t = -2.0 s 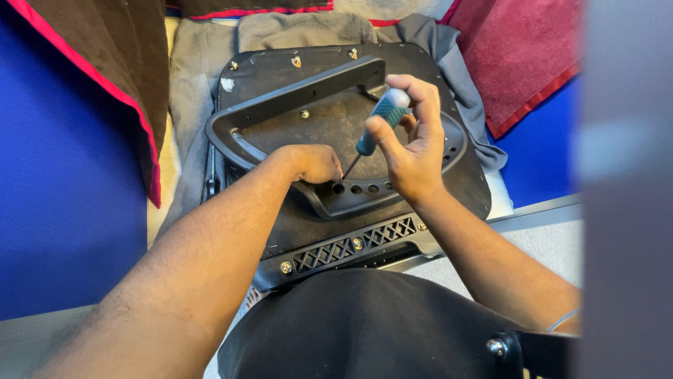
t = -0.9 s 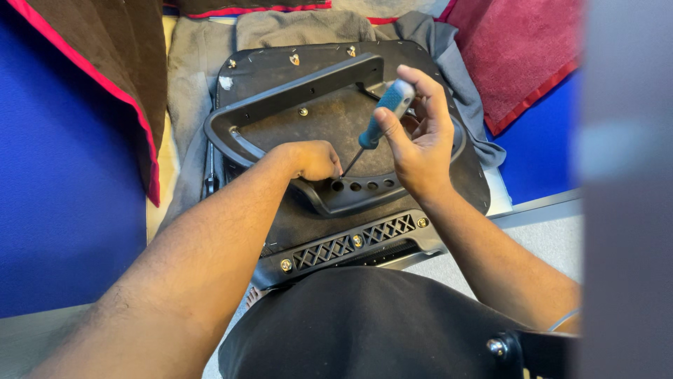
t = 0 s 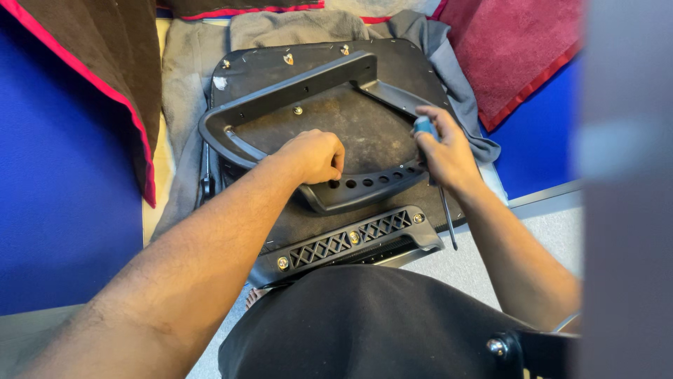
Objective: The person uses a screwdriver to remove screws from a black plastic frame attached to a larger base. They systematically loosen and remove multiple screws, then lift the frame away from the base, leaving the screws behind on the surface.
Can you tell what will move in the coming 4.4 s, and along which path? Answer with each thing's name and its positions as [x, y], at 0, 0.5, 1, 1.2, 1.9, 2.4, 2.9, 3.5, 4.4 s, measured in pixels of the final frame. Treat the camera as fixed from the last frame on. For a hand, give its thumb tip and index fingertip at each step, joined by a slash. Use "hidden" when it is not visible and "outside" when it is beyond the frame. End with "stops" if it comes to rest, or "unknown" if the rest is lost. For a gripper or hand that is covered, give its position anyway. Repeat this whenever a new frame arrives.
teal-handled screwdriver: [432, 163] [424, 180] [424, 181] [423, 182] [443, 202] [435, 170] [435, 164] [459, 138] [380, 141]
black plastic armrest frame: [353, 191] [354, 188] [353, 190] [352, 190] [353, 188] [372, 177] [396, 153] [404, 154] [393, 156]
left hand: [334, 176]/[337, 172] [336, 172]/[332, 168] [341, 167]/[334, 166] [344, 147]/[331, 148] [259, 100]/[241, 97] [254, 124]/[238, 127] [288, 148]/[272, 158] [307, 164]/[284, 156] [338, 191]/[347, 176]
right hand: [418, 132]/[416, 108] [409, 153]/[408, 128] [411, 154]/[408, 130] [409, 153]/[407, 130] [423, 169]/[448, 159] [415, 142]/[440, 123] [410, 137]/[429, 114] [466, 95]/[468, 81] [382, 138]/[402, 96]

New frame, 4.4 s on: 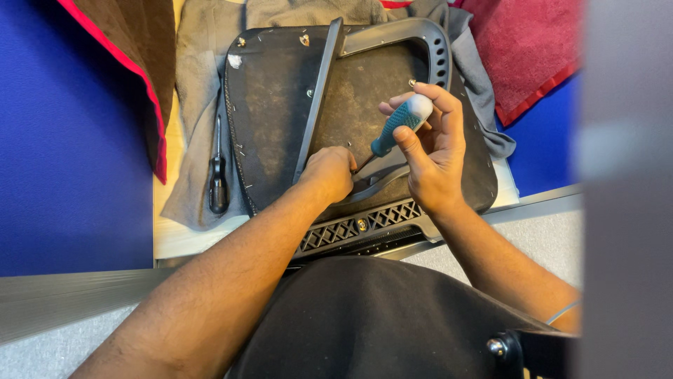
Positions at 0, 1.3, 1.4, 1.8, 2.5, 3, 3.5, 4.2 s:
teal-handled screwdriver: [391, 136] [385, 140] [385, 138] [377, 144] [387, 140] [385, 138] [378, 141] [377, 143]
black plastic armrest frame: [402, 151] [399, 156] [398, 155] [387, 164] [394, 159] [395, 157] [384, 167] [384, 166]
right hand: [394, 132]/[418, 89] [400, 132]/[408, 101] [398, 133]/[410, 104] [383, 147]/[390, 113] [408, 125]/[405, 99] [394, 125]/[405, 95] [381, 144]/[395, 110] [378, 136]/[391, 103]

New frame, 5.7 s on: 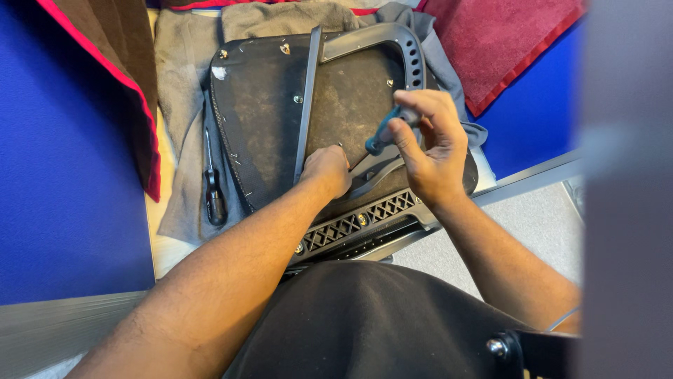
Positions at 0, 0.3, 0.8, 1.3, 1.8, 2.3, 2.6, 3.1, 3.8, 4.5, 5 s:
teal-handled screwdriver: [383, 137] [383, 140] [384, 135] [377, 139] [376, 138] [384, 135] [385, 131] [396, 128] [430, 186] [429, 193] [430, 195]
black plastic armrest frame: [386, 157] [386, 160] [388, 155] [382, 159] [378, 163] [387, 157] [387, 154] [392, 152] [396, 143] [402, 138] [401, 139]
left hand: [343, 179]/[345, 169] [342, 180]/[346, 169] [342, 178]/[345, 170] [343, 180]/[340, 172] [342, 180]/[340, 172] [345, 180]/[339, 173] [343, 181]/[338, 173] [344, 178]/[346, 170] [343, 174]/[348, 170] [335, 158]/[338, 148] [331, 142]/[337, 139]
right hand: [394, 127]/[404, 96] [391, 128]/[397, 99] [394, 127]/[399, 95] [389, 141]/[391, 106] [373, 141]/[394, 95] [396, 136]/[399, 102] [396, 131]/[409, 88] [414, 125]/[424, 81] [413, 154]/[407, 131] [411, 160]/[407, 137] [407, 162]/[405, 141]

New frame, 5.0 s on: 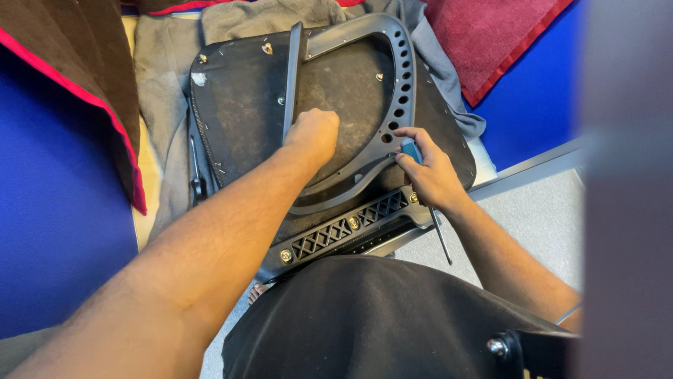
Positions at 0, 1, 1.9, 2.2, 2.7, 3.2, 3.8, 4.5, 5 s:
teal-handled screwdriver: [423, 189] [420, 173] [410, 112] [429, 118] [414, 147] [402, 155] [396, 150] stops
black plastic armrest frame: [392, 133] [388, 106] [344, 75] [345, 79] stops
left hand: [321, 138]/[328, 135] [292, 121]/[279, 122] [317, 137]/[284, 143] [312, 143]/[267, 140] [358, 210]/[349, 184] [362, 208]/[351, 186] [367, 201]/[354, 182] stops
right hand: [398, 156]/[396, 135] [386, 136]/[405, 130] [378, 90]/[385, 75] [428, 72]/[428, 55] [428, 133]/[440, 108] [411, 149]/[427, 119] [397, 152]/[423, 115] [409, 156]/[413, 128] [406, 149]/[413, 125]

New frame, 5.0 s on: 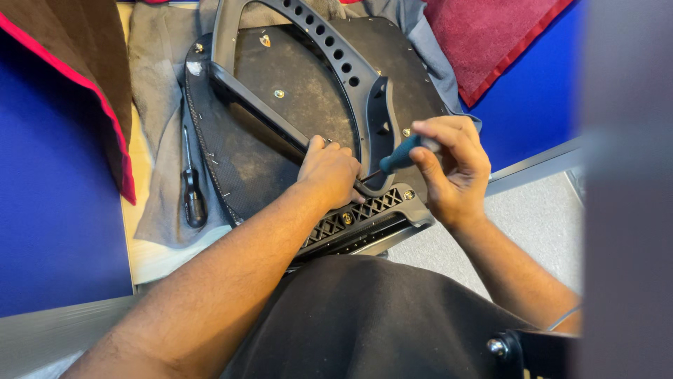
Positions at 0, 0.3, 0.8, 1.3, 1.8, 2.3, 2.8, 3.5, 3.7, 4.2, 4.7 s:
teal-handled screwdriver: [399, 158] [399, 157] [401, 159] [396, 153] [395, 148] [397, 151] [395, 152] [403, 153] [405, 155] [399, 154] [424, 150]
right hand: [410, 153]/[418, 129] [422, 149]/[417, 128] [414, 150]/[418, 128] [416, 145]/[415, 123] [418, 135]/[414, 115] [421, 135]/[412, 123] [414, 139]/[412, 118] [428, 143]/[425, 119] [416, 143]/[426, 119] [411, 145]/[421, 117] [424, 154]/[466, 123]

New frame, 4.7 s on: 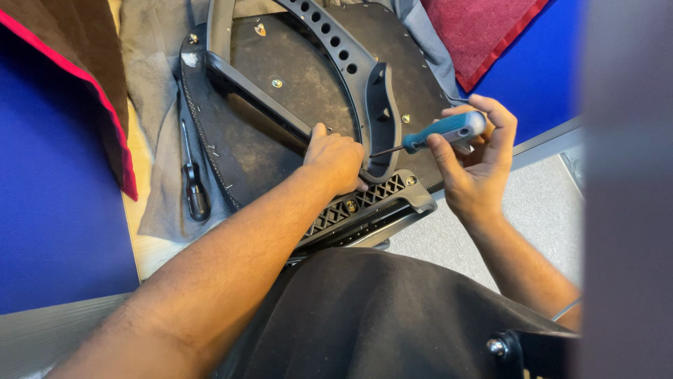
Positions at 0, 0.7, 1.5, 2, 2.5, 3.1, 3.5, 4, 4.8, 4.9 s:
teal-handled screwdriver: [431, 137] [452, 171] [425, 181] [409, 192] [407, 192] [407, 192] [408, 188] [407, 189] [410, 192] [428, 185]
black plastic armrest frame: [349, 64] [353, 70] [354, 31] [278, 23] [288, 20] [287, 20] [297, 18] [290, 19] [284, 18] [281, 18]
left hand: [367, 193]/[350, 169] [369, 187]/[349, 190] [368, 169]/[340, 104] [374, 168]/[329, 123] [373, 169]/[329, 119] [371, 169]/[331, 117] [370, 170]/[331, 116] [371, 170]/[331, 115] [368, 170]/[326, 118] [367, 170]/[325, 117]
right hand: [431, 141]/[475, 109] [464, 170]/[486, 162] [436, 191]/[443, 176] [417, 208]/[413, 194] [424, 197]/[409, 191] [429, 191]/[409, 196] [409, 208]/[417, 183] [409, 210]/[413, 183] [414, 216]/[422, 192] [422, 211]/[433, 189]

